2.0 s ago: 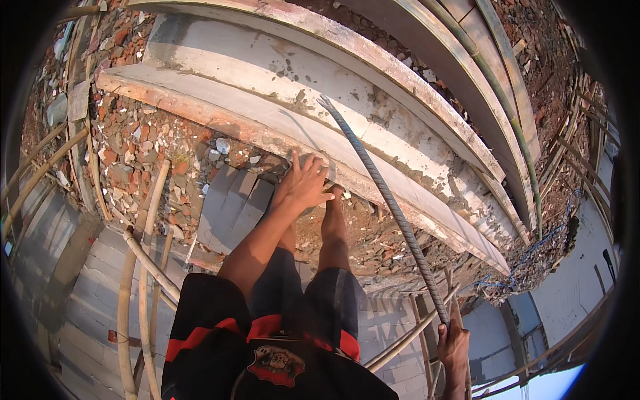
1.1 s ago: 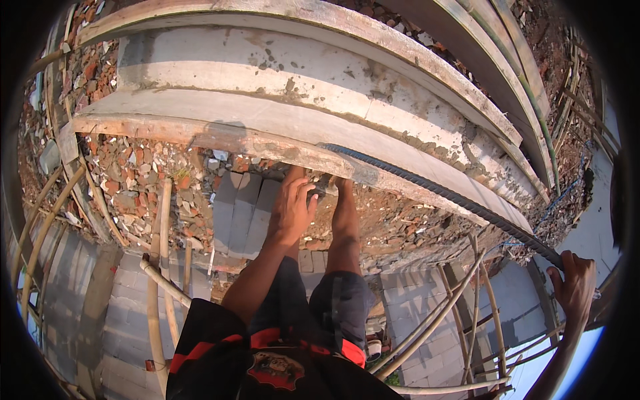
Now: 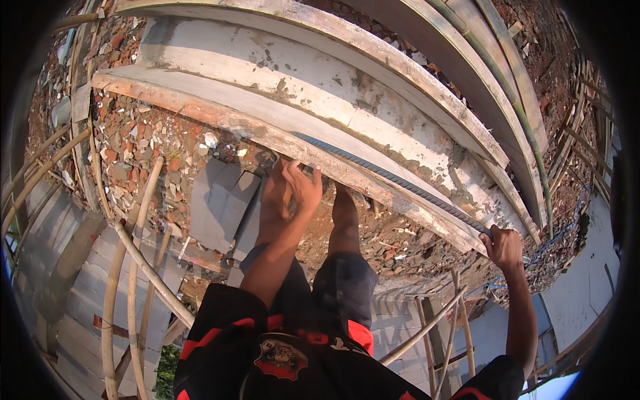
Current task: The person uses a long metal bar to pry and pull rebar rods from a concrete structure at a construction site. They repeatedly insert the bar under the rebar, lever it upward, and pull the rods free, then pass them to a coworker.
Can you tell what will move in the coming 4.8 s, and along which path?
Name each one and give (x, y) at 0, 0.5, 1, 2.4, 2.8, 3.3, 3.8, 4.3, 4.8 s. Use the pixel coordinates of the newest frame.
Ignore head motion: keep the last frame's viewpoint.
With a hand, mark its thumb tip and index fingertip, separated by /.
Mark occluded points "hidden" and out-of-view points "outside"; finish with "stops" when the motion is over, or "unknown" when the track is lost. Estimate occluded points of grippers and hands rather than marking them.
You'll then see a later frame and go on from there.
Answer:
ribbed steel pry bar: (398, 180) (394, 173) (381, 168) (383, 146) (370, 149) (417, 141) (459, 181) (412, 269) (415, 274)
long wooden formwork plank: (315, 160) (333, 168) (334, 174) (333, 167) (336, 170) (337, 158) (337, 158) (351, 120) (351, 120)
left hand: (319, 168)/(297, 160) (349, 160)/(320, 177) (354, 165)/(330, 180) (356, 162)/(334, 175) (356, 164)/(331, 177) (363, 161)/(354, 169) (360, 182)/(352, 183) (290, 197)/(296, 190) outside
right hand: (483, 236)/(494, 235) (469, 212)/(479, 211) (456, 206)/(466, 205) (458, 171)/(469, 169) (440, 177)/(449, 175) (509, 180)/(525, 182) (519, 280)/(525, 288) (433, 320)/(440, 311) (393, 327)/(394, 328)

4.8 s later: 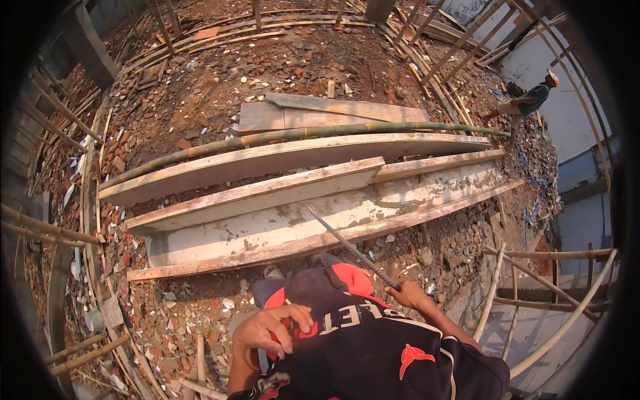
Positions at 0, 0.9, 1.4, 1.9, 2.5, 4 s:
ribbed steel pry bar: (355, 250) (329, 269) (298, 274) (264, 278) (228, 259) (261, 283)
left hand: (287, 351)/(294, 338) (184, 397)/(192, 385) (202, 301)/(210, 299) (253, 269)/(263, 273) (227, 258)/(227, 258) (254, 272)/(263, 272)
right hand: (386, 290)/(401, 295) (371, 309)/(387, 317) (359, 303)/(376, 300) (296, 287)/(307, 285) (210, 274)/(213, 275) (289, 300)/(302, 293)

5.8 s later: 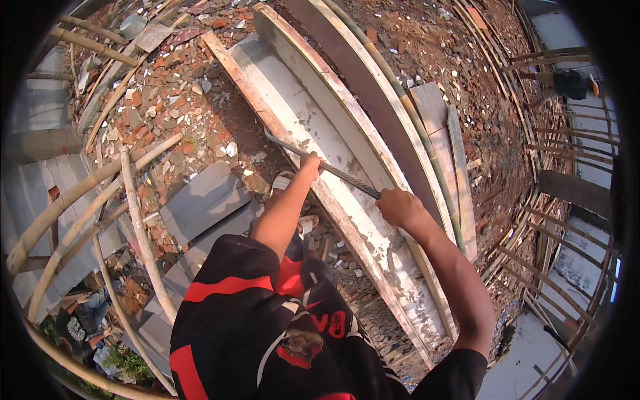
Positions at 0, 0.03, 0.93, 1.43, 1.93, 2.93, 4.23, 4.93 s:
ribbed steel pry bar: (332, 170) (333, 167) (282, 195) (306, 182) (329, 201) (297, 187) hidden hidden
left hand: (314, 149)/(317, 153) (317, 149)/(319, 152) (269, 178)/(273, 182) (308, 167)/(314, 174) (262, 173)/(267, 167) (441, 378)/(448, 360) (438, 368)/(457, 357) (431, 359)/(450, 354)
right hand: (375, 204)/(385, 209) (381, 198)/(391, 202) (348, 225)/(365, 223) (354, 273)/(369, 284) (381, 280)/(398, 286) (292, 226)/(294, 206) (220, 217)/(223, 202) (208, 212)/(212, 198)

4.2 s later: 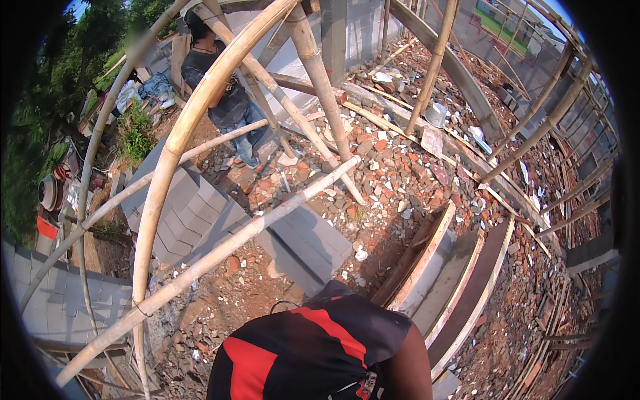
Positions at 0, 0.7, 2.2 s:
right hand: (342, 283)/(351, 280) (343, 271)/(351, 270) outside

